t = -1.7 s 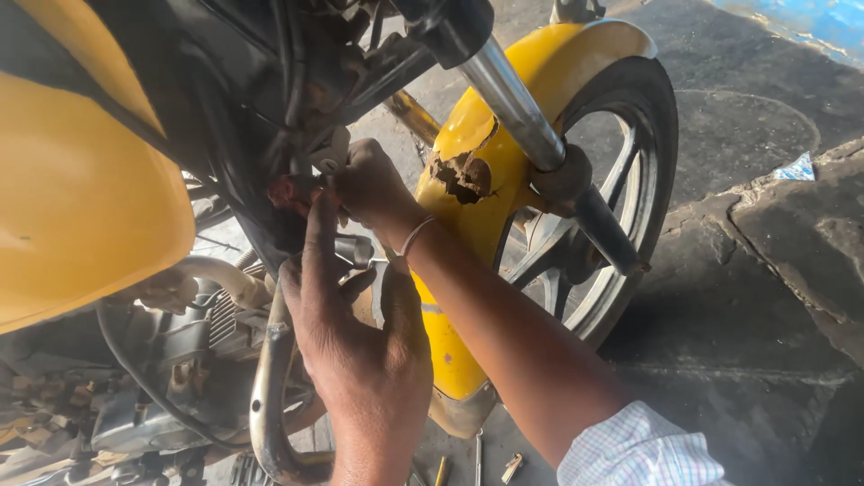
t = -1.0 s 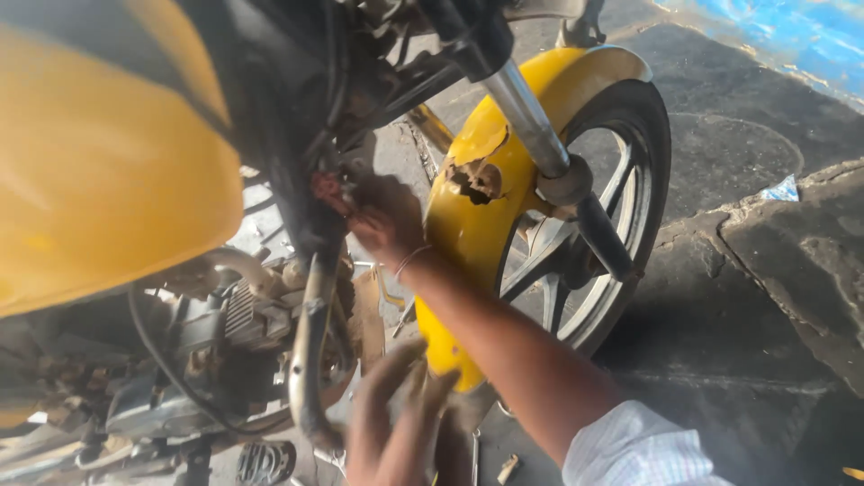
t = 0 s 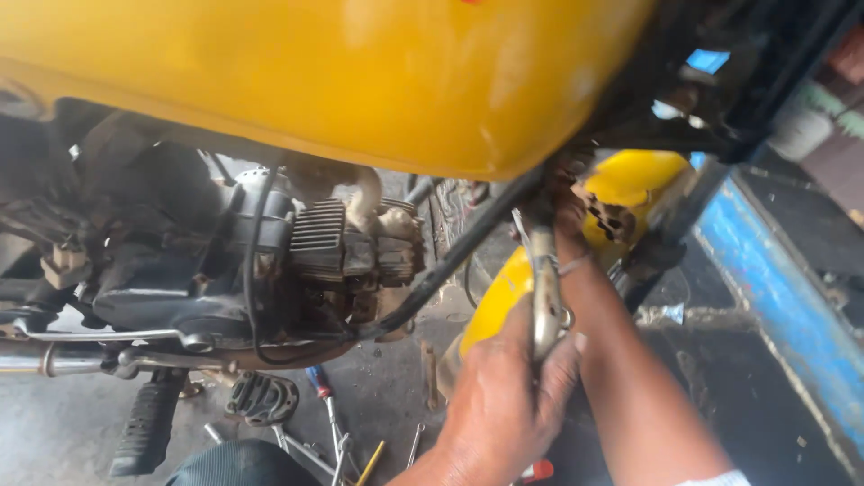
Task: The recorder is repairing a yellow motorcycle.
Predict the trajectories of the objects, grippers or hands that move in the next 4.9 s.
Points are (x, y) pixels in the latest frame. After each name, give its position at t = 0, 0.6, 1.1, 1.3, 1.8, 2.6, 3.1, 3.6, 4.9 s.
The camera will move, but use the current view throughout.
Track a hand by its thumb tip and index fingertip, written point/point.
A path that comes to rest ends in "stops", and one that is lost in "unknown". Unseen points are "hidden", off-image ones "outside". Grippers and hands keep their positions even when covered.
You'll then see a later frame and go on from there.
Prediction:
chrome tubular crash guard: (544, 290) (568, 296) (580, 317) (574, 322) (578, 314) (550, 308) stops
silver ring spanner: (521, 232) (629, 268) (576, 282) (554, 288) (498, 304) (463, 390) outside hidden hidden
left hand: (576, 342)/(551, 302) (595, 387)/(556, 313) (603, 422)/(574, 342) (601, 424)/(566, 335) (600, 426)/(565, 314) (369, 298)/(370, 272) (354, 260)/(356, 246) (336, 272)/(336, 261) (425, 316)/(422, 302)
right hand: (519, 228)/(524, 200) (584, 207)/(581, 161) (506, 206)/(530, 204) (514, 200)/(535, 193) (553, 213)/(538, 213) (483, 342)/(477, 358) outside (478, 314)/(478, 311) (474, 350)/(513, 318)

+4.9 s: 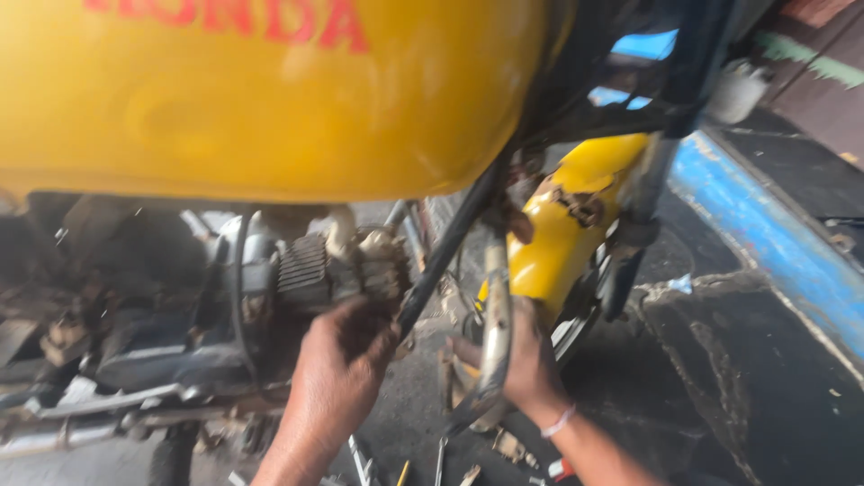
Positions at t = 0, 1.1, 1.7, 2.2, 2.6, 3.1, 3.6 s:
chrome tubular crash guard: (497, 300) (497, 300) (497, 300) (497, 300) (497, 300) (497, 300) (516, 285)
round black motorcycle horn: hidden (521, 340) (511, 339) (517, 345) (523, 379) (542, 364) hidden
left hand: (394, 325)/(392, 312) (501, 316)/(492, 308) (487, 318)/(488, 315) (493, 319)/(471, 315) (481, 314)/(475, 317) (459, 338)/(453, 329) (542, 310)/(508, 272)
right hand: (452, 345)/(483, 309) (503, 348)/(520, 303) (487, 358)/(500, 319) (493, 358)/(512, 317) (509, 376)/(497, 329) (534, 362)/(526, 329) outside

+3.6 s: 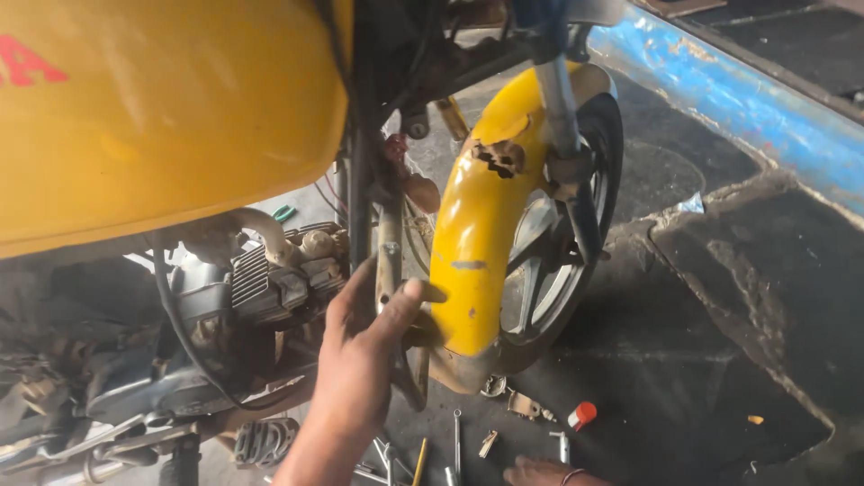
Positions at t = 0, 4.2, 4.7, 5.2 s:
right hand: (510, 479)/(502, 462) (417, 220)/(414, 203) (431, 224)/(441, 195) (427, 237)/(427, 217)

